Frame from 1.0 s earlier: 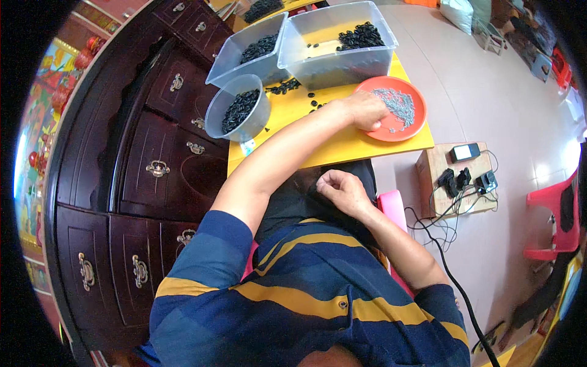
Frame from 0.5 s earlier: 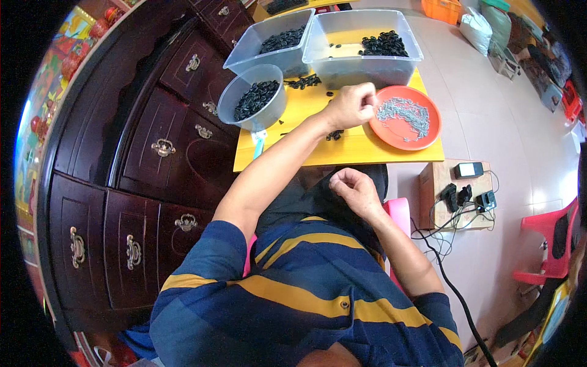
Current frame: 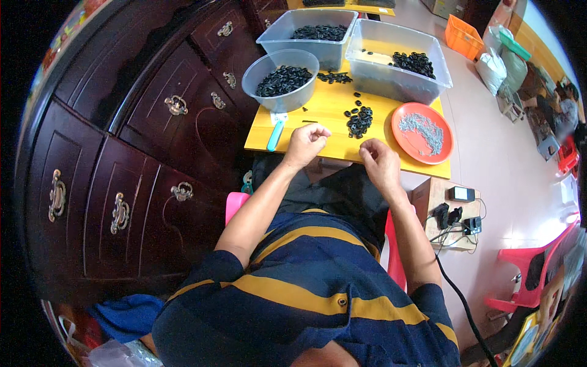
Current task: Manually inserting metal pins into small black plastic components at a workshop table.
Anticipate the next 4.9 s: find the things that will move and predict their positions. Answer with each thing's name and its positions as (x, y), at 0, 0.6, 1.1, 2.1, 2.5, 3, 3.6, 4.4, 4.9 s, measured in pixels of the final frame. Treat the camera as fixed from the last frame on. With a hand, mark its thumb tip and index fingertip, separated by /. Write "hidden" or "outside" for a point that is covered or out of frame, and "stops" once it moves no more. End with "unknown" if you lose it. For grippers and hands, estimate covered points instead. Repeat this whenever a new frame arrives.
right hand: (363, 151)/(364, 150) (352, 135)/(354, 134) stops

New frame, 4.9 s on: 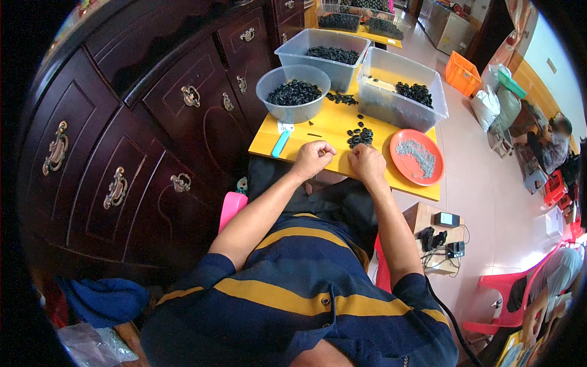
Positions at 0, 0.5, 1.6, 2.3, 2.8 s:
left hand: (330, 155)/(332, 154) (331, 155)/(333, 154) (339, 166)/(341, 165) (338, 171)/(339, 170) (339, 168)/(341, 163)
right hand: (352, 155)/(357, 153) (349, 161)/(352, 161) (350, 166)/(351, 166) (345, 171)/(346, 172) (349, 169)/(349, 170)

